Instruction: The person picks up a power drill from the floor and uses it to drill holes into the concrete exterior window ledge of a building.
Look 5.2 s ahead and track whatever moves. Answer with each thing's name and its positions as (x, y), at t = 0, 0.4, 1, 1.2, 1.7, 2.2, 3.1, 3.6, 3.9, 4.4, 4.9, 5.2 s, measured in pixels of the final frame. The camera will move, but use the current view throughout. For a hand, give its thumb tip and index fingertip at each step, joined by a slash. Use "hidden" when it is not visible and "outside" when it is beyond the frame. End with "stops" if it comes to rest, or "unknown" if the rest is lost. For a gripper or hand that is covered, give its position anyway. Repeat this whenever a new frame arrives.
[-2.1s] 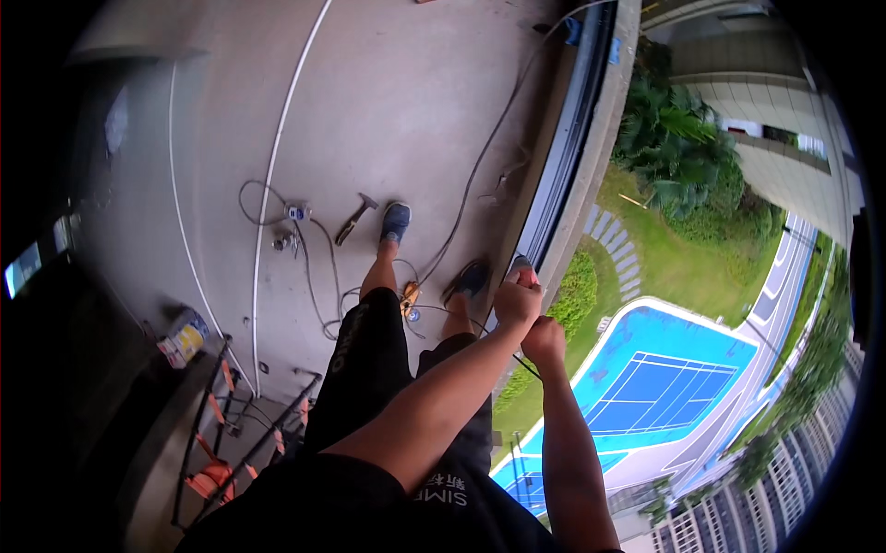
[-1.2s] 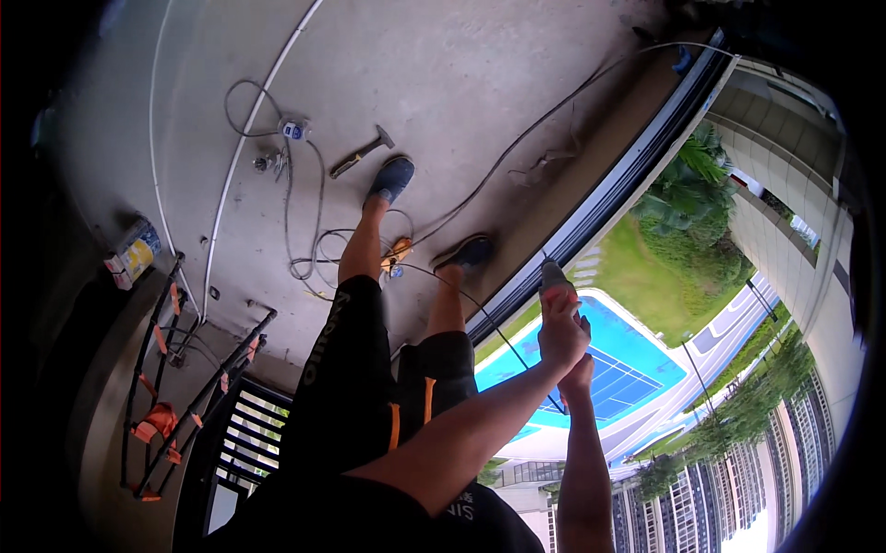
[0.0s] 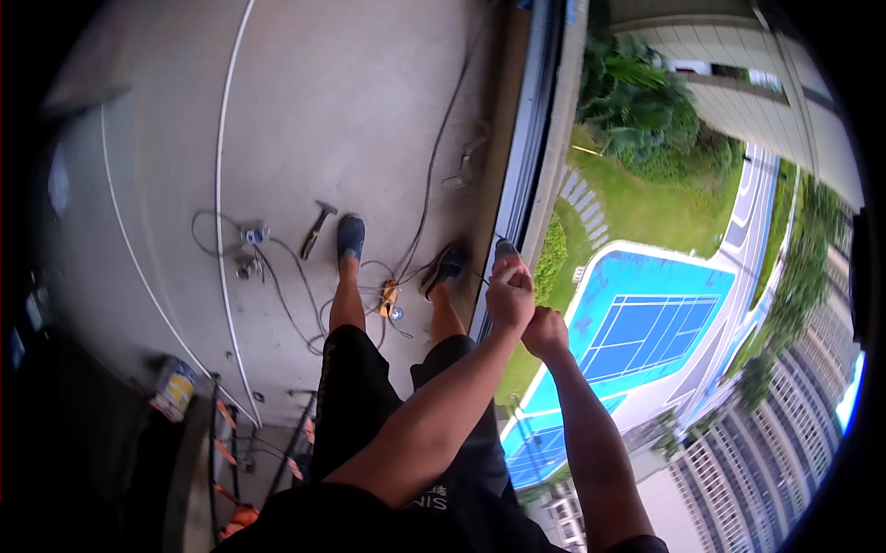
red corded power drill: (509, 268) (520, 283) (516, 288) (516, 284) (520, 286) (512, 280) (523, 283) (521, 282) (519, 282) (515, 277) (506, 281) (513, 289)
left hand: (528, 272)/(523, 268) (511, 267)/(506, 260) (507, 269)/(499, 260) (510, 268)/(503, 258) (516, 268)/(508, 260) (515, 265)/(507, 257) (518, 265)/(510, 258) (513, 264)/(507, 255) (516, 266)/(508, 257) (515, 263)/(501, 253) (507, 275)/(494, 261) (509, 282)/(496, 267)
right hand: (521, 320)/(530, 322) (512, 322)/(512, 324) (502, 325)/(497, 326) stops

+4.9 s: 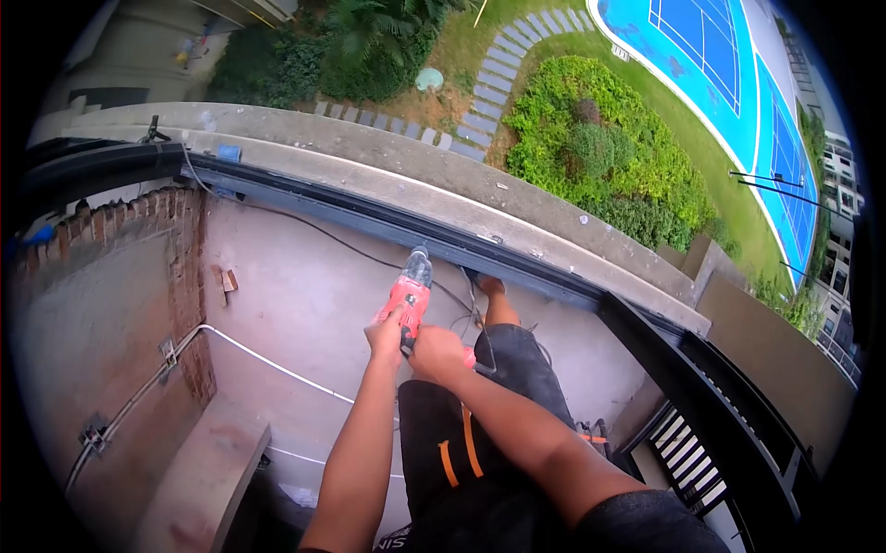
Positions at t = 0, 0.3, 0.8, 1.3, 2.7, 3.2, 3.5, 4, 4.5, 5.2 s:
red corded power drill: (410, 301) (409, 306) (406, 309) (416, 288) (417, 291) (355, 371) (287, 354) (223, 315) (237, 278) (245, 267)
left hand: (400, 303)/(396, 300) (402, 307)/(398, 305) (400, 314)/(391, 308) (411, 289)/(397, 284) (415, 290)/(405, 287) (350, 378)/(346, 368) (287, 359)/(289, 352) unknown
right hand: (419, 347)/(424, 340) (416, 355)/(426, 348) (409, 360)/(424, 353) (420, 338)/(430, 331) (426, 339)/(433, 332) (385, 423)/(393, 408) (320, 400)/(325, 383) (245, 353)/(251, 346) (251, 323)/(261, 316) (247, 317)/(254, 308)

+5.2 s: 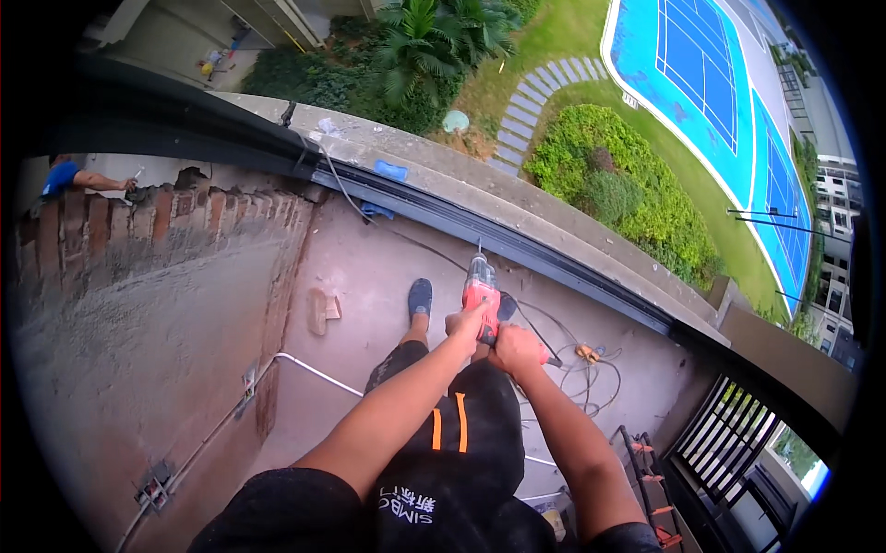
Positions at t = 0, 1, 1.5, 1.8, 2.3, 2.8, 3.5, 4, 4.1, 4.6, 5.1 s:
red corded power drill: (482, 297) (488, 306) (487, 295) (489, 290) (490, 288) (483, 283) (490, 284) stops
left hand: (485, 302)/(478, 309) (492, 309)/(484, 312) (489, 295)/(478, 303) (488, 288)/(476, 297) (488, 278)/(479, 283) stops
right hand: (498, 345)/(503, 337) (506, 344)/(509, 342) (507, 332)/(508, 330) (510, 328)/(512, 326) (510, 319)/(511, 316) stops

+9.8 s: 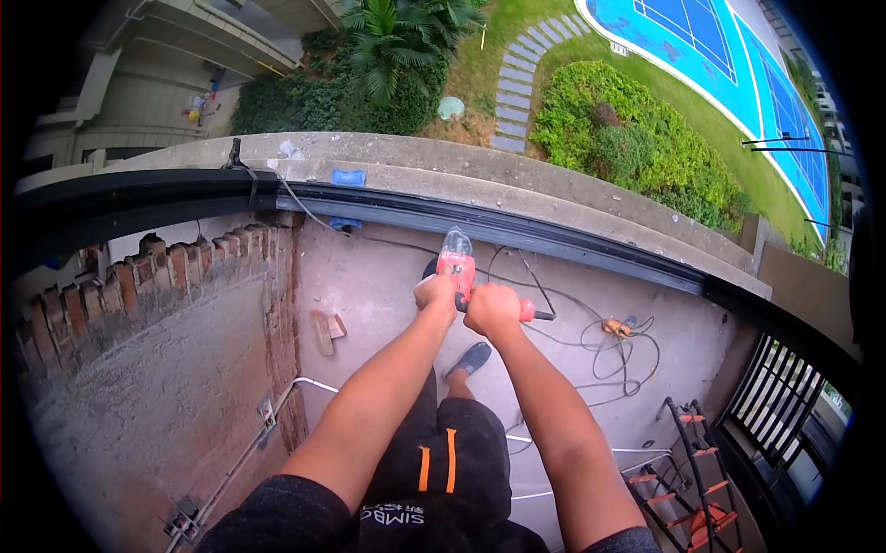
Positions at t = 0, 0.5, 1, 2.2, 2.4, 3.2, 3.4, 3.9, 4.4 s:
red corded power drill: (457, 271) (456, 274) (456, 275) (438, 323) (425, 332) (281, 320) (277, 282) (263, 259) (265, 246)
left hand: (448, 265)/(446, 275) (449, 266)/(448, 277) (457, 265)/(455, 278) (451, 337)/(433, 347) (439, 358)/(422, 363) (296, 324)/(299, 337) (292, 289)/(293, 303) (271, 272)/(269, 287) (273, 267)/(275, 273)
right hand: (479, 311)/(481, 310) (476, 313)/(479, 312) (477, 316)/(478, 313) (455, 387)/(465, 374) (440, 411)/(454, 394) (311, 366)/(313, 348) (301, 327)/(306, 313) (279, 315)/(284, 299) (272, 310)/(277, 300)

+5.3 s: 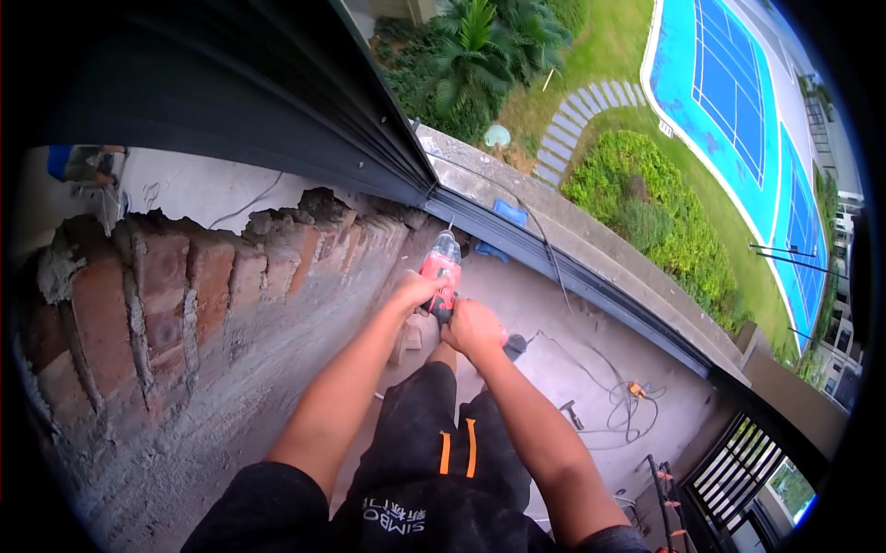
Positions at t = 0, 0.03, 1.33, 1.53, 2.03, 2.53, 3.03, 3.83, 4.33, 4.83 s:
red corded power drill: (443, 271) (445, 269) (452, 252) (447, 249) (448, 247) stops
left hand: (453, 280)/(437, 291) (456, 276)/(439, 287) (438, 233)/(434, 238) (435, 234)/(433, 238) (427, 240)/(428, 244) (431, 235)/(431, 242) (434, 232)/(434, 235) stops
right hand: (454, 324)/(463, 316) (456, 320)/(464, 313) (460, 290)/(464, 285) (458, 288)/(462, 284) (460, 284)/(464, 279) stops

